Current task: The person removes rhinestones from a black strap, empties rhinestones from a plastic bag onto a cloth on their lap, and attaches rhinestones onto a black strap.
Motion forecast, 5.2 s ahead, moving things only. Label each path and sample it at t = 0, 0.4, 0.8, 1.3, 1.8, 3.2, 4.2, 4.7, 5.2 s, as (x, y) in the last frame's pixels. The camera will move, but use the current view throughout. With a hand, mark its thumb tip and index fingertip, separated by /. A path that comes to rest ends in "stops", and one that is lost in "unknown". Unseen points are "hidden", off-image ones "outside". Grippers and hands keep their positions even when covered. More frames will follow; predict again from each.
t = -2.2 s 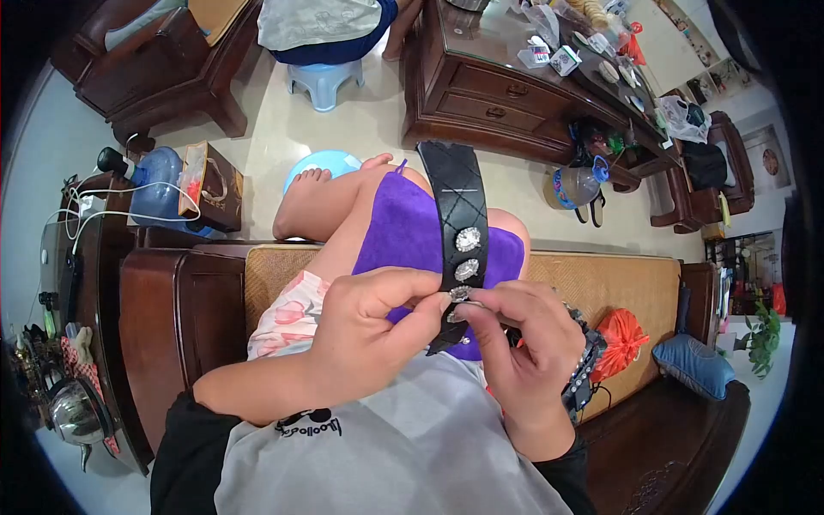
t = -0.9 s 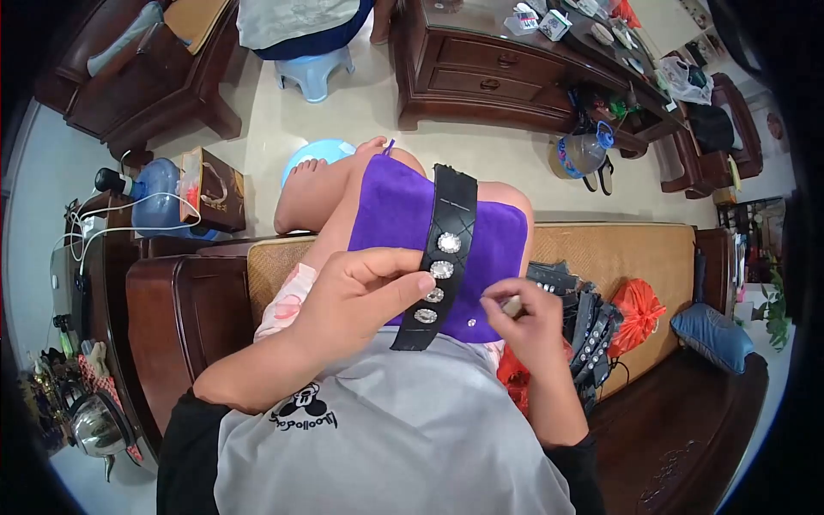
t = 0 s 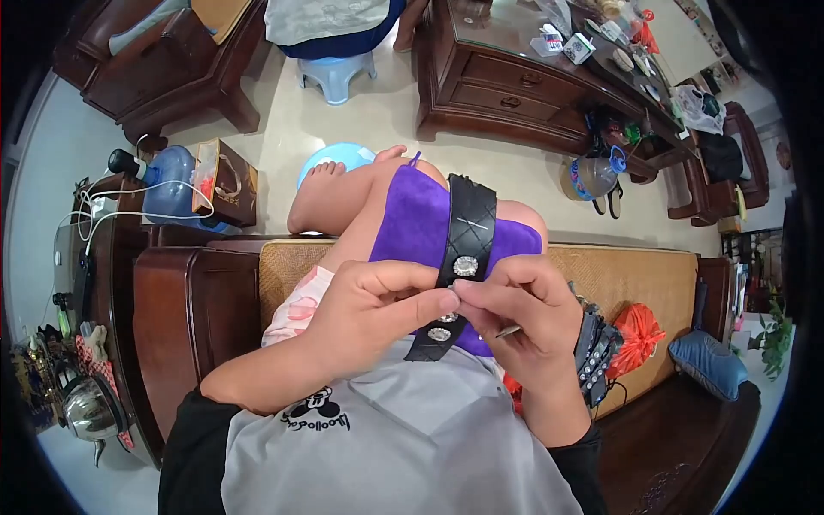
black strap with rhinestones: (463, 268) (478, 257) (479, 258) (473, 253) (479, 255) (482, 258) (487, 274) (485, 266) (490, 266)
small tape-wrapped metal tool: (507, 331) (495, 299) (486, 296) (483, 293) (488, 296) (494, 311) (503, 313) (501, 314) (491, 311)
single oval rhinestone: (455, 286) (455, 296) (457, 297) (457, 288) (461, 293) (465, 298) (476, 312) (470, 307) (470, 300)
left hand: (440, 308)/(456, 296) (444, 312)/(459, 293) (446, 311)/(462, 296) (447, 307)/(458, 296) (449, 308)/(459, 296) (454, 316)/(465, 304) (450, 325)/(470, 316) (438, 325)/(456, 307) (439, 324)/(464, 296)
right hand: (470, 314)/(470, 287) (479, 318)/(488, 287) (470, 307)/(481, 290) (467, 302)/(482, 287) (471, 309)/(484, 289) (475, 316)/(495, 297) (487, 323)/(502, 303) (482, 327)/(496, 305) (470, 329)/(483, 310)

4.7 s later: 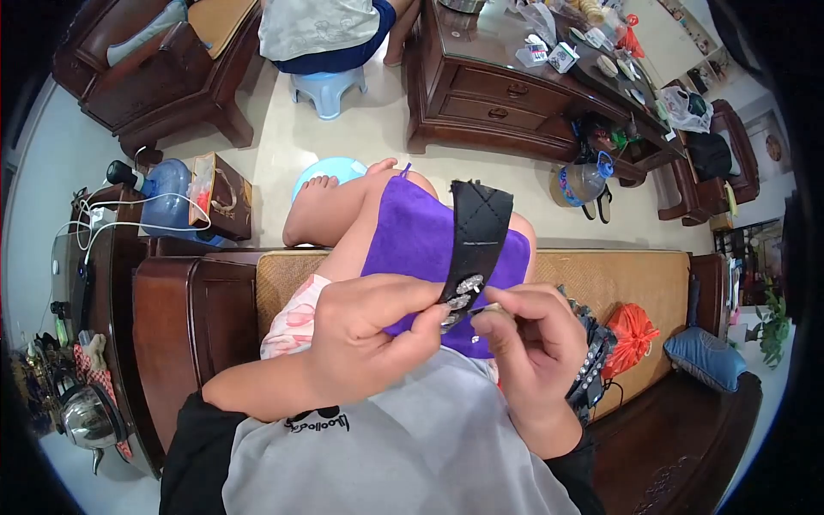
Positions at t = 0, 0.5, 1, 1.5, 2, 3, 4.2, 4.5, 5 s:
black strap with rhinestones: (471, 264) (476, 262) (460, 257) (462, 263) (440, 265) (477, 283) (481, 275) (476, 280) (473, 277)
small tape-wrapped metal tool: (488, 308) (478, 305) (471, 303) (478, 303) (495, 328) (528, 317) (519, 336) (499, 305) (488, 302)
single oval rhinestone: (458, 301) (458, 296) (458, 290) (460, 293) (437, 274) (470, 307) hidden hidden hidden
single oval rhinestone: (471, 339) (471, 339) (471, 339) (475, 338) (477, 338) (489, 292) (470, 304) (465, 305) (462, 301)
left hand: (429, 319)/(446, 302) (430, 318)/(452, 291) (435, 308)/(441, 302) (439, 306)/(445, 309) (420, 278)/(437, 270) (458, 298)/(468, 287) (453, 319)/(460, 296) stops
right hand: (471, 320)/(483, 299) (460, 322)/(471, 304) (463, 311)/(474, 295) (466, 309)/(478, 294) (495, 331)/(494, 321) (491, 309)/(497, 287) (493, 315)/(500, 290) (492, 319)/(497, 299) (479, 314)/(483, 305)

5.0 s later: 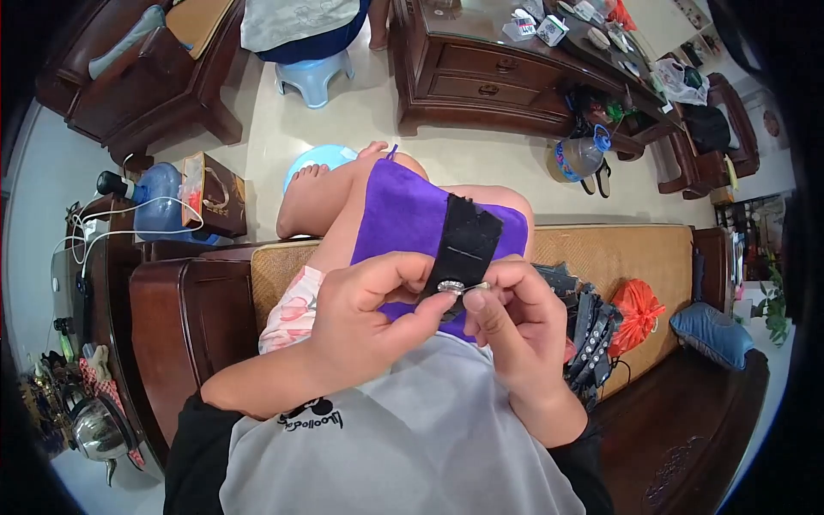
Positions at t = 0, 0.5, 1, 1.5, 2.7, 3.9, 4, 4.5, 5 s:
black strap with rhinestones: (461, 260) (466, 262) (470, 263) (460, 259) (465, 271) (471, 255) (471, 253) (463, 260) (411, 258)
small tape-wrapped metal tool: (479, 287) (479, 289) (482, 294) (481, 286) (489, 296) (481, 292) (483, 292) (479, 297) (507, 292)
left hand: (439, 304)/(444, 280) (437, 308)/(443, 284) (438, 310)/(446, 283) (441, 305)/(448, 288) (431, 303)/(437, 300) (427, 305)/(430, 293) (428, 304)/(431, 291) (431, 295)/(430, 291) (422, 290)/(429, 291)
right hand: (469, 300)/(473, 290) (463, 303)/(472, 294) (469, 304)/(474, 297) (466, 301)/(476, 286) (472, 306)/(478, 290) (463, 305)/(471, 284) (462, 304)/(469, 284) (464, 304)/(470, 282) (485, 276)/(504, 257)

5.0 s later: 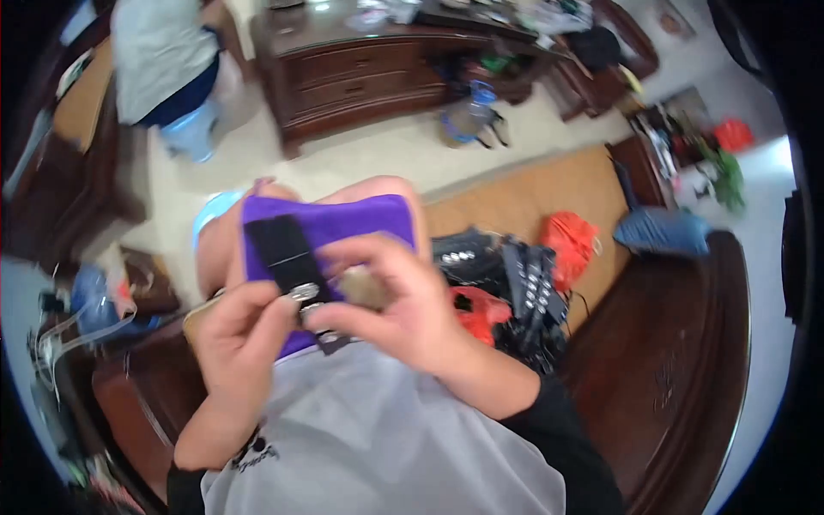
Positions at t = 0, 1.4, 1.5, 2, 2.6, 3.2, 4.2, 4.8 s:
black strap with rhinestones: (297, 279) (540, 295) stops
small tape-wrapped metal tool: (363, 286) (447, 298) (444, 300) (255, 226) (225, 238) (233, 236) (217, 241) (272, 202)
open red plastic bag: (476, 313) (476, 313) (476, 313) (465, 330) (466, 330) (467, 326) (454, 318) (454, 318)
left hand: (289, 311)/(293, 309) (431, 327)/(439, 318) (426, 333)/(432, 329) (272, 257)/(279, 255) (240, 262)/(245, 258) (243, 259)/(248, 255) (236, 267)/(240, 260) (263, 229)/(265, 228)
right hand: (336, 278)/(346, 254) (450, 269)/(424, 263) (448, 274)/(423, 267) (459, 357)/(456, 359) (446, 345)/(443, 351) (447, 349)/(455, 353) (309, 286)/(320, 281) (414, 279)/(399, 268)

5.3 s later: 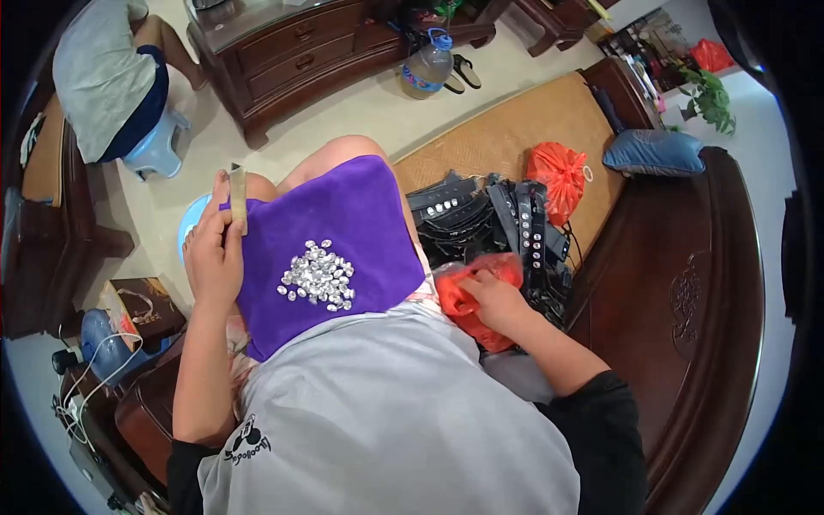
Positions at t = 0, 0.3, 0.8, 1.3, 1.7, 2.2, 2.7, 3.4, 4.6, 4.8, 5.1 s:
small tape-wrapped metal tool: (238, 200) (228, 201) (220, 210) (149, 240) (210, 251) (198, 264) (187, 260) (162, 245) (212, 246) (194, 241) (191, 243)
open red plastic bag: (476, 296) (501, 322) (516, 331) (134, 364) (212, 326) (226, 342) (216, 396) (251, 352) (249, 331) (248, 312) (232, 276)
left hand: (235, 225)/(237, 221) (232, 225)/(235, 223) (245, 246)/(246, 244) (170, 228)/(193, 204) (220, 242)/(231, 227) (220, 289)/(229, 271) (215, 273)/(222, 263) (181, 253)/(201, 259) (226, 260)/(247, 252) (215, 257)/(239, 252) (203, 248)/(239, 239)
right hand: (475, 296)/(473, 286) (514, 317)/(507, 308) (531, 311)/(525, 303) (322, 287)/(309, 272) (335, 280)/(316, 246) (281, 266)/(265, 257) (295, 253)/(283, 245) (328, 214)/(322, 202) (403, 240)/(388, 228) (410, 200)/(399, 185) (416, 138)/(402, 135)

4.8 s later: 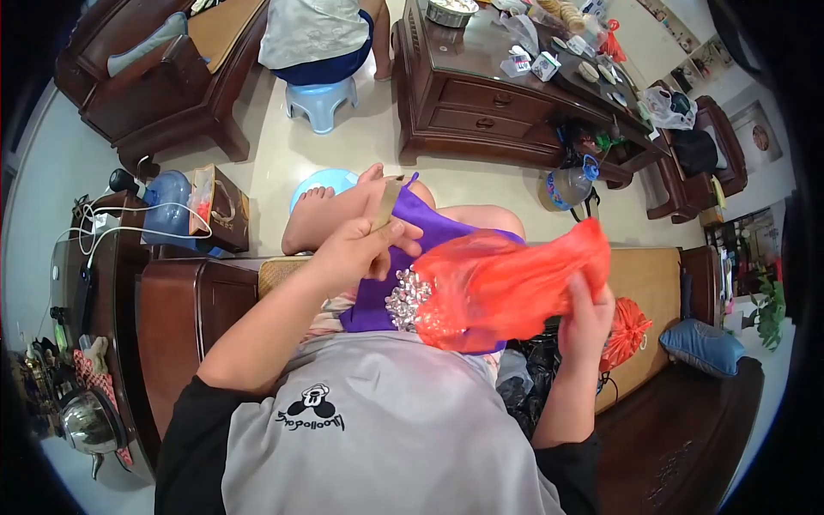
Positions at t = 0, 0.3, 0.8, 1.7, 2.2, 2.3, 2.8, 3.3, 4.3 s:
small tape-wrapped metal tool: (388, 205) (400, 207) (417, 213) (443, 203) (427, 161) (423, 159) (389, 153) (440, 186) (507, 259)
open red plastic bag: (509, 286) (518, 264) (505, 261) (535, 257) (456, 211) (447, 210) (418, 188) (415, 185) (202, 171)
left hand: (400, 229)/(414, 240) (413, 218)/(436, 232) (428, 236)/(443, 254) (457, 231)/(471, 242) (435, 190)/(451, 194) (429, 189)/(442, 190) (405, 174)/(426, 184) (422, 220)/(416, 212) (191, 173)/(196, 169)
right hand: (557, 285)/(557, 271) (580, 248)/(572, 241) (568, 250)/(562, 250) (582, 223)/(575, 211) (477, 205)/(480, 186) (463, 218)/(458, 199) (404, 229)/(399, 208) (425, 211)/(422, 197) (516, 254)/(510, 252)

